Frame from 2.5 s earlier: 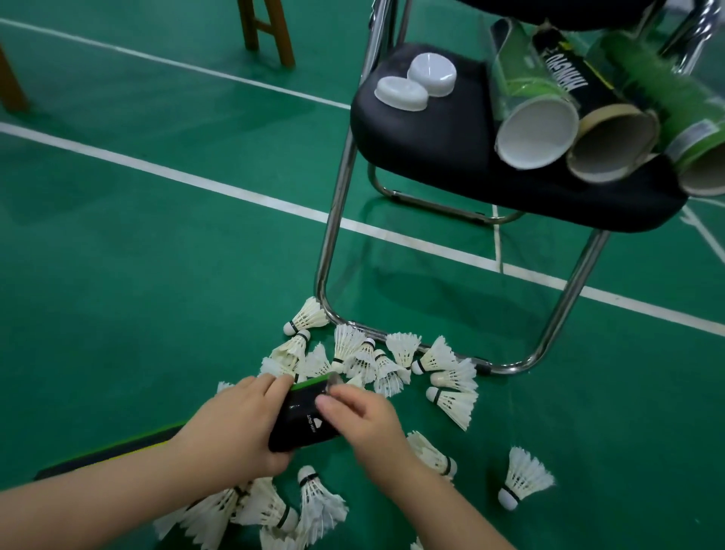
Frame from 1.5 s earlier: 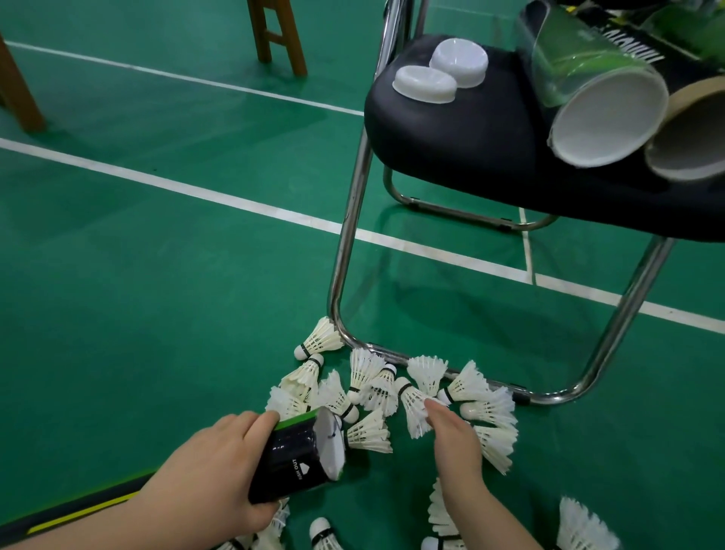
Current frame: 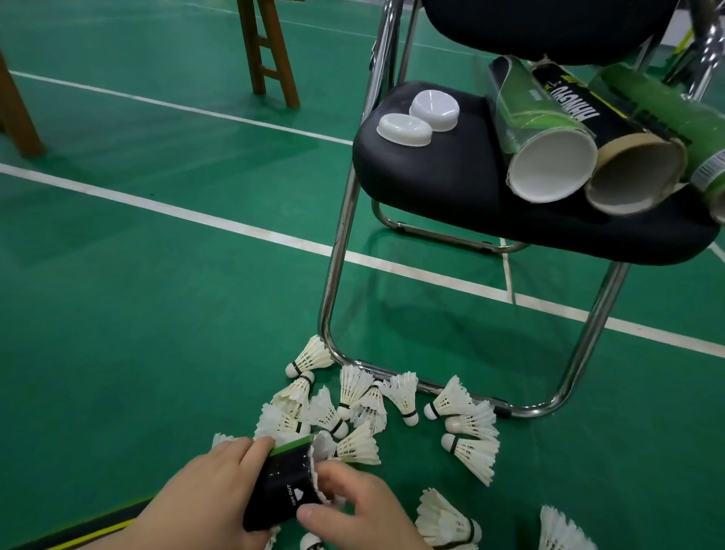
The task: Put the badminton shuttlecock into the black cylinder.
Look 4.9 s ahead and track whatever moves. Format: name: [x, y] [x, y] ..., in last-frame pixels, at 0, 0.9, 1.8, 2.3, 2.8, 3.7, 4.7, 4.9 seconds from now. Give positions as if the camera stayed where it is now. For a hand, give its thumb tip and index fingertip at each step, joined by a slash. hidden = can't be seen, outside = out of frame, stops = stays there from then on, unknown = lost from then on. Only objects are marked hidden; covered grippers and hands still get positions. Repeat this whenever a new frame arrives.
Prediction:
black shuttlecock tube: [170, 516] [177, 497] [170, 501] [172, 520] [162, 525] [157, 509] [162, 507] [174, 506]
white feather shuttlecock: [370, 406] [370, 406] [361, 424] [341, 466] hidden hidden hidden hidden
white feather shuttlecock: [402, 396] [402, 396] [402, 396] [402, 396] [402, 396] [363, 429] [413, 425] [424, 424]
left hand: outside/[282, 468] [282, 485]/[284, 417] [278, 489]/[276, 427] [291, 514]/[294, 440] [283, 521]/[289, 452] [263, 491]/[259, 432] [267, 494]/[261, 436] [276, 494]/[272, 433]
right hand: [295, 504]/[284, 472] [366, 410]/[364, 394] [392, 437]/[385, 455] [330, 455]/[342, 457] [274, 517]/[269, 506] [382, 419]/[351, 398] [424, 448]/[428, 435] [423, 465]/[431, 460]

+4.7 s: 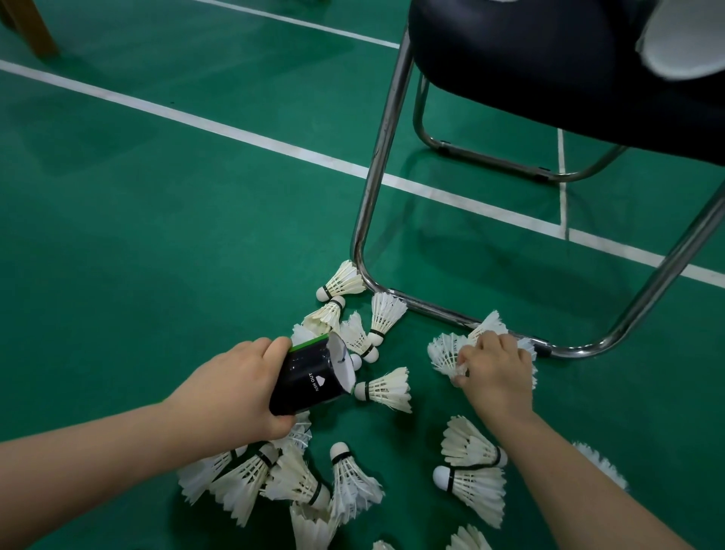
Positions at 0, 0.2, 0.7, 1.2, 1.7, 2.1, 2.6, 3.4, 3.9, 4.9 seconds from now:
black shuttlecock tube: [204, 408] [215, 409] [229, 409] [226, 418] [191, 387] [191, 389] [185, 390] [198, 420] [200, 416] [212, 380]
white feather shuttlecock: [447, 355] [460, 355] [389, 332] hidden hidden hidden hidden hidden hidden hidden
white feather shuttlecock: [357, 337] [357, 337] [357, 337] [357, 337] [357, 337] [357, 337] [346, 324] [341, 324] [330, 322] hidden
left hand: [303, 406]/[297, 353] [312, 407]/[308, 351] [327, 410]/[319, 356] [329, 419]/[320, 363] [289, 383]/[278, 334] [288, 382]/[277, 333] [283, 381]/[273, 332] [300, 384]/[286, 333] [304, 385]/[289, 340] [300, 379]/[290, 313]
right hand: [457, 378]/[463, 366] [456, 394]/[465, 389] [382, 352]/[387, 357] [316, 428]/[329, 419] [367, 306]/[365, 302] [334, 333]/[339, 293] [338, 325]/[347, 322] [392, 303]/[365, 314] [293, 351]/[305, 375] [382, 318]/[399, 307]

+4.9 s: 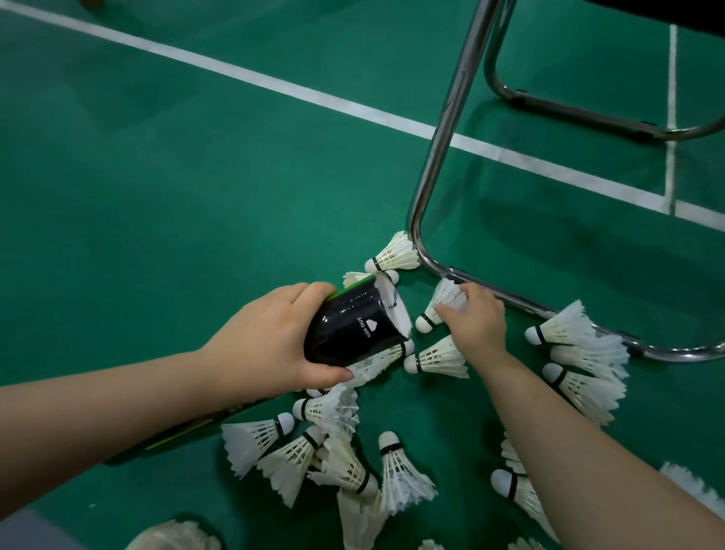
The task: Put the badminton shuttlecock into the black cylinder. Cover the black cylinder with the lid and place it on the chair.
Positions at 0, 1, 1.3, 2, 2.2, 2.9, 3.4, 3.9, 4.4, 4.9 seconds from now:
black shuttlecock tube: [261, 370] [244, 437] [284, 458] [605, 185] [588, 117] [503, 120] [514, 135] [556, 175] [610, 197] [571, 215]
white plastic lid: hidden outside outside outside outside outside hidden outside outside [720, 26]
left hand: [357, 377]/[344, 297] [369, 441]/[357, 326] [475, 447]/[427, 283] outside outside [588, 70]/outside [630, 89]/outside [699, 138]/outside outside [681, 201]/[661, 71]
right hand: [439, 301]/[457, 288] [340, 437]/[359, 431] [395, 350]/[486, 445] unknown

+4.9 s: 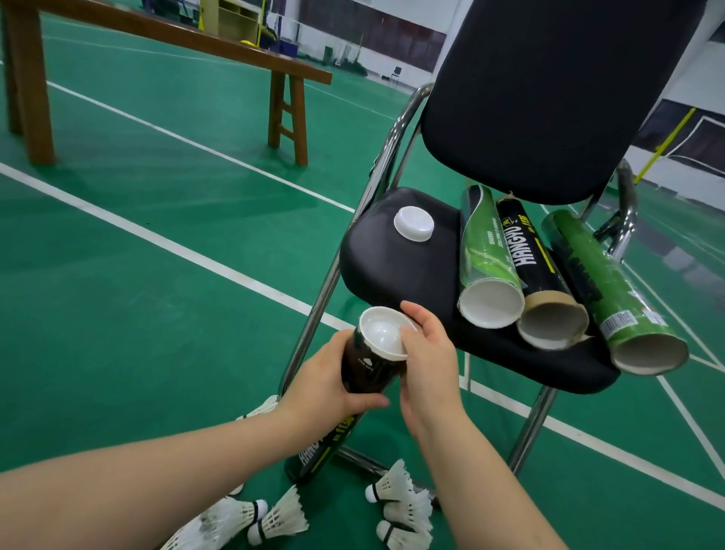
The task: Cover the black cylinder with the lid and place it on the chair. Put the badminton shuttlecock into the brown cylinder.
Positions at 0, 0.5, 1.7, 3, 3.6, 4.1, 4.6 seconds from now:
black shuttlecock tube: [340, 406] [333, 405] [330, 426] [639, 274] [563, 271] [563, 280] [551, 276]
black tube with brown cardboard rim: [532, 266] [532, 266] [532, 266] [532, 266] [532, 266] [522, 259] [558, 270]
white plastic lid: [387, 332] [377, 329] [389, 381] [699, 326] [561, 337] [567, 340] [562, 327]
left hand: [391, 402]/[373, 343] [383, 364]/[371, 334] [425, 469]/[412, 336] [723, 375]/outside [545, 360]/[606, 320] [486, 361]/[541, 298] [518, 369]/[587, 313]
right hand: [398, 333]/[396, 302] [392, 330]/[385, 304] [415, 358]/[384, 355] outside [612, 355]/[629, 312] [583, 350]/[640, 330] [566, 371]/[619, 302]

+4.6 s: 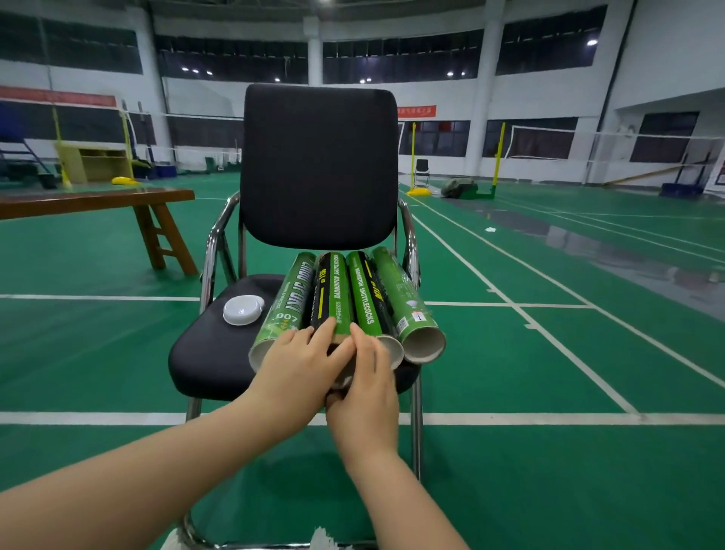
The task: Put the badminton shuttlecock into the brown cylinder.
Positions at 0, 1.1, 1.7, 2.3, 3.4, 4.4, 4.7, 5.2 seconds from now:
black tube with brown cardboard rim: [332, 308] outside outside outside outside outside outside outside
left hand: [316, 401]/[339, 337] outside outside outside/[170, 503] outside outside outside outside
right hand: [338, 388]/[348, 322] outside outside outside outside outside outside outside

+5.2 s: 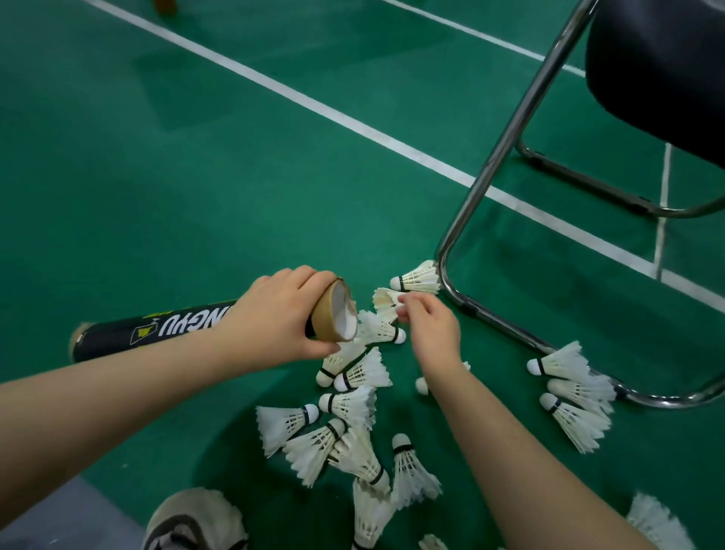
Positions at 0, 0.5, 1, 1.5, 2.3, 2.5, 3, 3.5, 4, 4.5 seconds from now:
black tube with brown cardboard rim: [215, 327] [212, 324] [219, 325] [217, 325] [273, 332] [287, 333] [267, 341] [210, 330] [211, 336] [214, 345]
white feather shuttlecock: [389, 302] [390, 301] [439, 312] [466, 327] stops
white feather shuttlecock: [379, 330] [379, 330] [379, 330] [374, 326] [387, 292] [394, 301] hidden hidden hidden hidden
white feather shuttlecock: [365, 373] [365, 373] [365, 373] [365, 373] [365, 373] [365, 373] [365, 373] [365, 373] [381, 356] [361, 319]
left hand: [344, 349]/[336, 282] [330, 349]/[323, 285] [335, 351]/[328, 288] [333, 352]/[328, 286] [397, 348]/[378, 289] [414, 348]/[392, 293] [389, 356]/[374, 298] [337, 341]/[326, 276] [338, 352]/[328, 284] [344, 363]/[336, 297]
right hand: [407, 300]/[393, 299] [389, 303]/[409, 290] [445, 315]/[458, 291] [378, 336]/[364, 325] [412, 293]/[421, 301] [411, 315]/[428, 349] [366, 365]/[359, 353] [374, 350]/[401, 309] [402, 349]/[397, 365] [382, 310]/[372, 319]

